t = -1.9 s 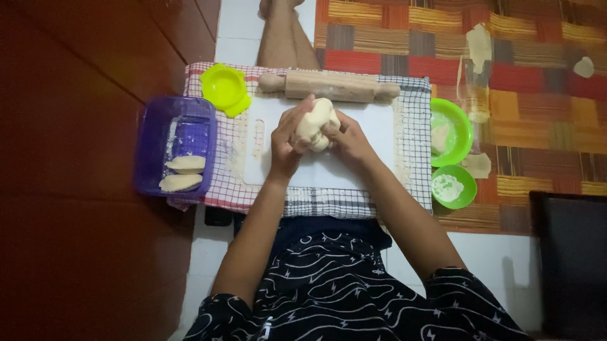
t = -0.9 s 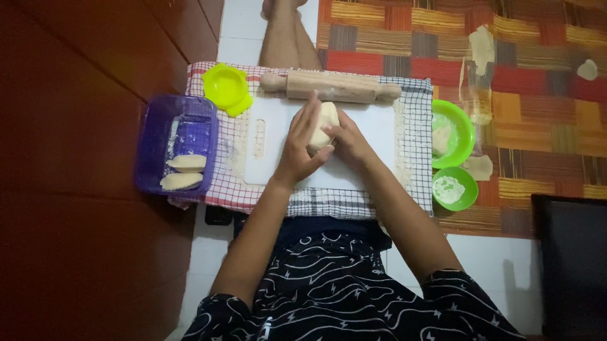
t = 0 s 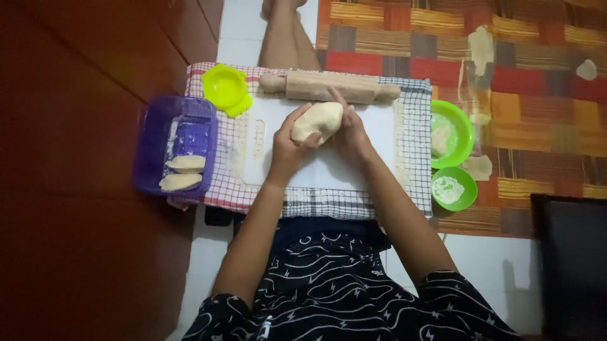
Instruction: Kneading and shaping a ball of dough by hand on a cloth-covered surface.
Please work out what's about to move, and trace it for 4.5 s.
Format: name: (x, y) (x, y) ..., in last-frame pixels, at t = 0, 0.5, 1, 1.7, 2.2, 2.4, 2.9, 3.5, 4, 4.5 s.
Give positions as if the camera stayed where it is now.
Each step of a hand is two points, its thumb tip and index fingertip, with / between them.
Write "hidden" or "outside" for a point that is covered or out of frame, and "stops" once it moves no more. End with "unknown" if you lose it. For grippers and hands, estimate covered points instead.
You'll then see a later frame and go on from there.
large pale dough ball: (318, 123) (315, 140) (316, 142) (314, 139) (314, 139) (316, 140) stops
left hand: (323, 136)/(308, 104) (284, 140)/(315, 116) (326, 140)/(320, 123) (314, 129)/(316, 117) (322, 153)/(318, 115) (328, 146)/(315, 105) (318, 130)/(318, 112) (308, 135)/(321, 110) (300, 125)/(322, 119) (298, 126)/(326, 120)
right hand: (350, 107)/(332, 87) (337, 138)/(313, 108) (321, 145)/(317, 116) (355, 135)/(310, 110) (327, 133)/(314, 116) (321, 140)/(311, 119) (319, 139)/(312, 120) (315, 145)/(315, 125) (317, 143)/(309, 120) (314, 141)/(308, 119)

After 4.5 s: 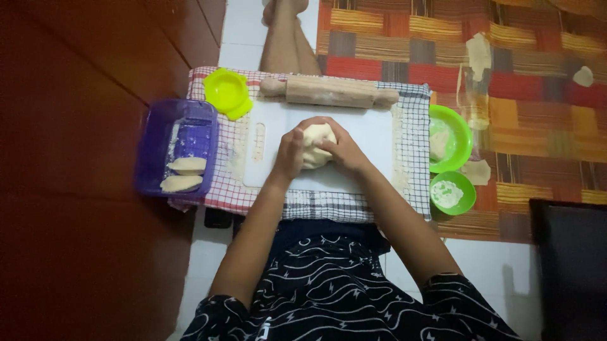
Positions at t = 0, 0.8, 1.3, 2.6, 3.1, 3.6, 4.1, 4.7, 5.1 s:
large pale dough ball: (316, 145) (307, 148) (305, 146) (309, 153) (298, 146) (304, 150) (308, 153) (295, 153) (301, 154)
left hand: (298, 127)/(325, 121) (305, 138)/(313, 122) (285, 130)/(318, 114) (295, 130)/(318, 128) (265, 119)/(299, 117) (284, 124)/(314, 121) (297, 130)/(323, 131) (262, 127)/(299, 129) (275, 126)/(321, 120)
right hand: (313, 142)/(307, 120) (335, 145)/(313, 107) (315, 154)/(303, 126) (309, 149)/(306, 130) (307, 162)/(304, 117) (309, 151)/(311, 124) (308, 155)/(310, 129) (320, 141)/(306, 123) (316, 157)/(306, 125)

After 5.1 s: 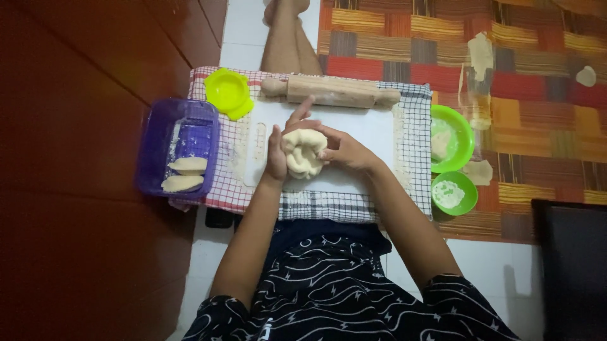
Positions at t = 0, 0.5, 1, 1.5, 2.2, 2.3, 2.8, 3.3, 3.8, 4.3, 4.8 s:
large pale dough ball: (303, 152) (310, 154) (307, 157) (308, 157) (310, 159) (306, 157) (292, 140) (316, 142) (316, 140) (320, 137) (323, 130)
left hand: (278, 125)/(324, 119) (292, 124)/(329, 130) (279, 120)/(323, 129) (287, 125)/(322, 134) (304, 135)/(326, 138) (285, 129)/(317, 132) (246, 132)/(276, 107) (290, 137)/(324, 120) (320, 136)/(331, 111) (312, 150)/(314, 102) (324, 141)/(304, 109)
right hand: (319, 156)/(309, 124) (316, 156)/(312, 132) (319, 156)/(309, 135) (314, 160)/(305, 135) (314, 160)/(317, 109) (323, 156)/(317, 109) (311, 163)/(304, 123) (318, 140)/(311, 118) (328, 130)/(312, 124) (326, 135)/(321, 113) (334, 137)/(332, 104)

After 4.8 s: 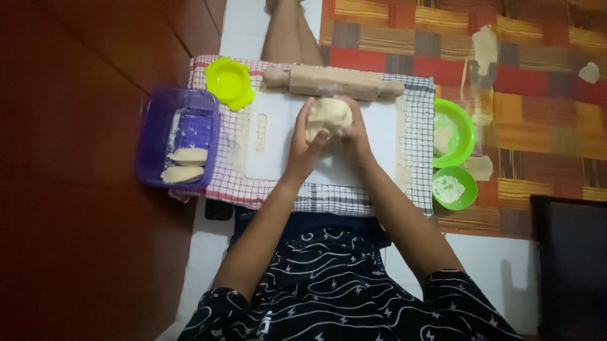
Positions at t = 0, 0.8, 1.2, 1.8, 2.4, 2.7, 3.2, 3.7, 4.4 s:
left hand: (329, 131)/(309, 99) (307, 117)/(317, 112) (306, 111)/(315, 108) (302, 109)/(314, 106) (298, 104)/(314, 97) (316, 104)/(326, 97) (318, 115)/(321, 105) (318, 120)/(316, 109) (326, 105)/(316, 90)
right hand: (339, 127)/(338, 94) (460, 138)/(458, 144) (431, 188)/(433, 185) (440, 206)/(444, 202) (450, 234)/(456, 232) (436, 240)/(444, 239) (442, 184)/(451, 184) (455, 199)/(465, 200) (351, 95)/(353, 87)

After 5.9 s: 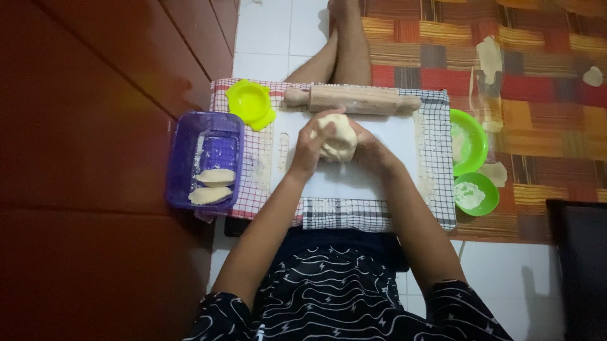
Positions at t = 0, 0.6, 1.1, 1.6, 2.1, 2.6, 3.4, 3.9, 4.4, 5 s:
large pale dough ball: (335, 137) (340, 139) (344, 138) (345, 140) (347, 140) (345, 132) (331, 131) (341, 129) (349, 132) (353, 134)
left hand: (335, 123)/(338, 109) (355, 131)/(350, 115) (356, 137)/(353, 115) (323, 126)/(355, 111) (347, 142)/(359, 116) (314, 114)/(329, 93) (310, 111)/(326, 110) (321, 111)/(330, 104) (344, 127)/(346, 105) (346, 136)/(358, 112)
right hand: (347, 148)/(329, 119) (337, 140)/(334, 130) (347, 133)/(342, 126) (352, 129)/(338, 122) (338, 138)/(339, 129) (353, 129)/(348, 116) (341, 157)/(341, 101) (341, 152)/(351, 95) (346, 129)/(352, 109) (352, 120)/(349, 111)

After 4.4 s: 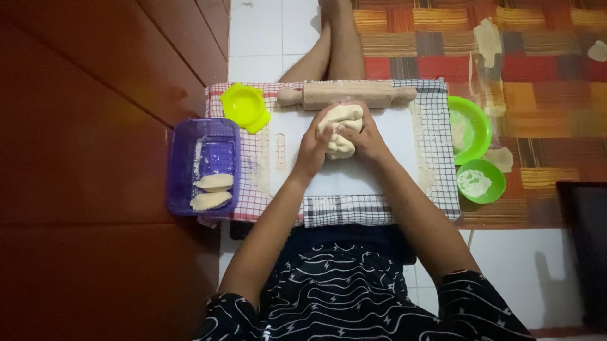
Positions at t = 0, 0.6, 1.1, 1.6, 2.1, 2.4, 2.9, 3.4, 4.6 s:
large pale dough ball: (340, 130) (345, 131) (344, 132) (341, 131) (343, 131) (343, 129) (344, 129) (349, 131) (336, 145)
left hand: (334, 125)/(335, 103) (336, 134)/(347, 108) (344, 133)/(346, 107) (344, 136)/(343, 108) (348, 140)/(343, 105) (351, 140)/(342, 104) (354, 143)/(345, 107) (337, 136)/(331, 96) (340, 141)/(343, 111)
right hand: (337, 126)/(343, 106) (344, 117)/(340, 108) (337, 122)/(337, 114) (339, 121)/(337, 114) (335, 121)/(337, 117) (333, 121)/(337, 117) (337, 121)/(340, 112) (359, 111)/(330, 108) (373, 102)/(336, 102)

